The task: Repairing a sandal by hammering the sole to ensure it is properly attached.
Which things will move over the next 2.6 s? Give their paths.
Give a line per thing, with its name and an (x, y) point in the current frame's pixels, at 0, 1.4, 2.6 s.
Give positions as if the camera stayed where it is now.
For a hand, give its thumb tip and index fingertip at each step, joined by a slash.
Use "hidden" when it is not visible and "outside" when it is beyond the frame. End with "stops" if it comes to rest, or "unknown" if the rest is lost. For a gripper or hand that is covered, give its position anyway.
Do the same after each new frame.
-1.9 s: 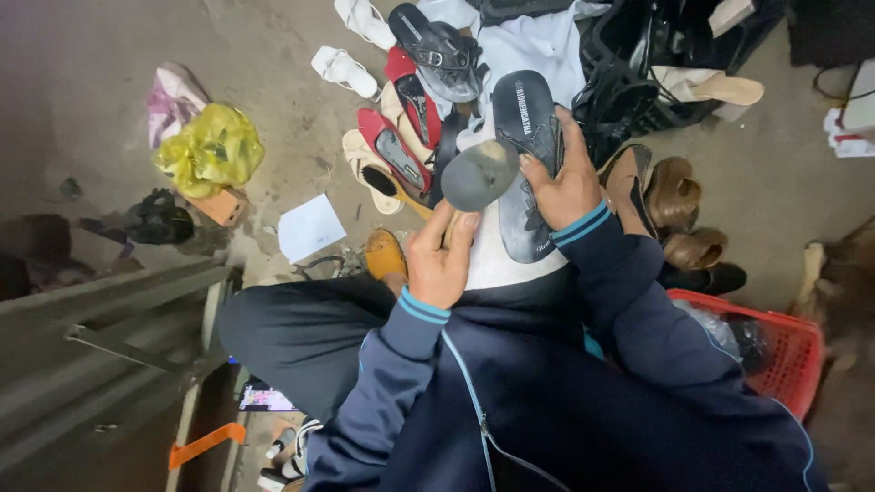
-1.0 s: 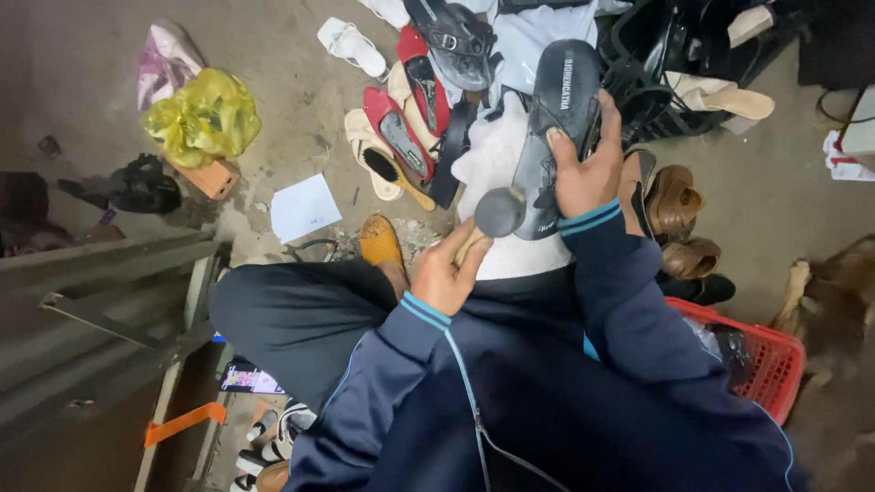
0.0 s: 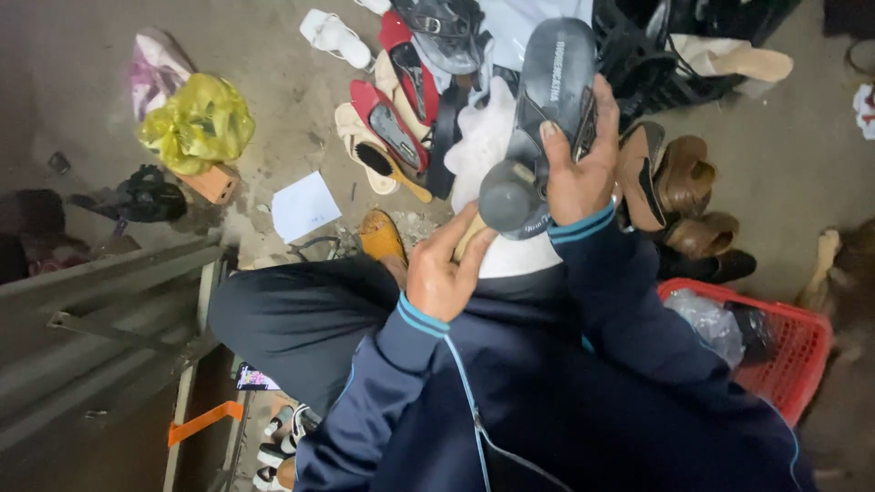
rubber mallet with wooden handle: (505, 204) (490, 209) (337, 223)
black buckled sandal: (554, 123) (593, 112) (613, 129)
left hand: (488, 235)/(479, 203) (481, 240)/(469, 208) (343, 253)/(325, 232)
right hand: (552, 125)/(599, 78) (604, 105)/(668, 72) (682, 98)/(673, 96)

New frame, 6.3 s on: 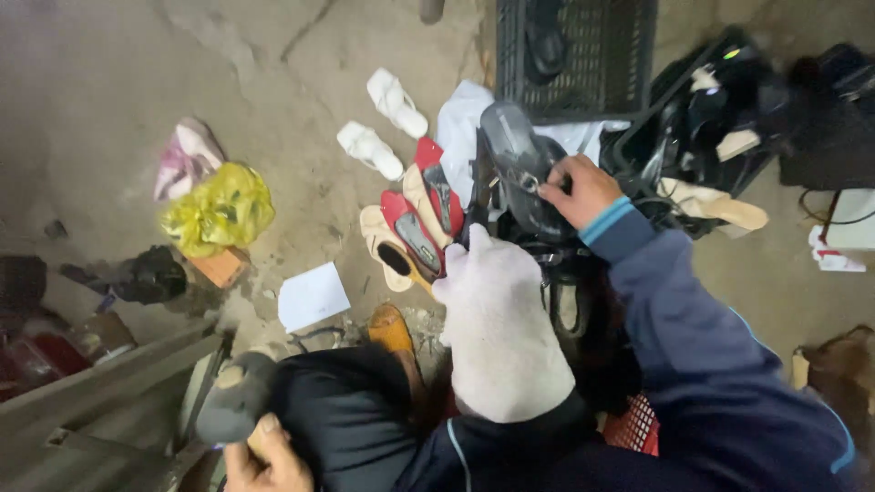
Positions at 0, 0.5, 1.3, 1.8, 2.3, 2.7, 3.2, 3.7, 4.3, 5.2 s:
rubber mallet with wooden handle: (239, 403) (332, 336) (524, 305) (559, 288) (556, 275) (518, 262) (484, 292) (338, 336) (357, 316) (344, 318)
black buckled sandal: (530, 171) (606, 379) (667, 353) (640, 367) (637, 384) (629, 376) (630, 383) (567, 334) (538, 294) (601, 303)
left hand: (264, 421)/(276, 435) (344, 367)/(343, 387) (520, 338)/(528, 320) (562, 317)/(545, 284) (556, 306)/(541, 275) (521, 296)/(515, 271) (484, 329)/(491, 326) (342, 358)/(342, 355) (372, 349)/(355, 335) (413, 287)/(410, 292)
right hand: (543, 186)/(557, 186) (588, 353)/(594, 344) (617, 362)/(615, 336) (591, 357)/(591, 327) (586, 361)/(587, 326) (585, 359)/(587, 324) (604, 363)/(603, 330) (600, 346)/(614, 324) (599, 337)/(618, 318) (598, 355)/(615, 333)

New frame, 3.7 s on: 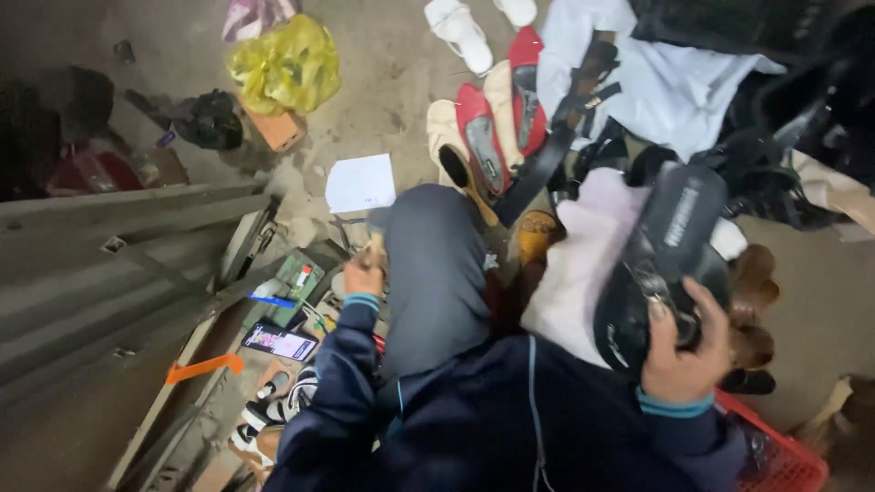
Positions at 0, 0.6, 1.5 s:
rubber mallet with wooden handle: (377, 230) (398, 218) (386, 215)
left hand: (378, 251)/(378, 248) (405, 253)/(392, 235) (462, 202)/(457, 207)

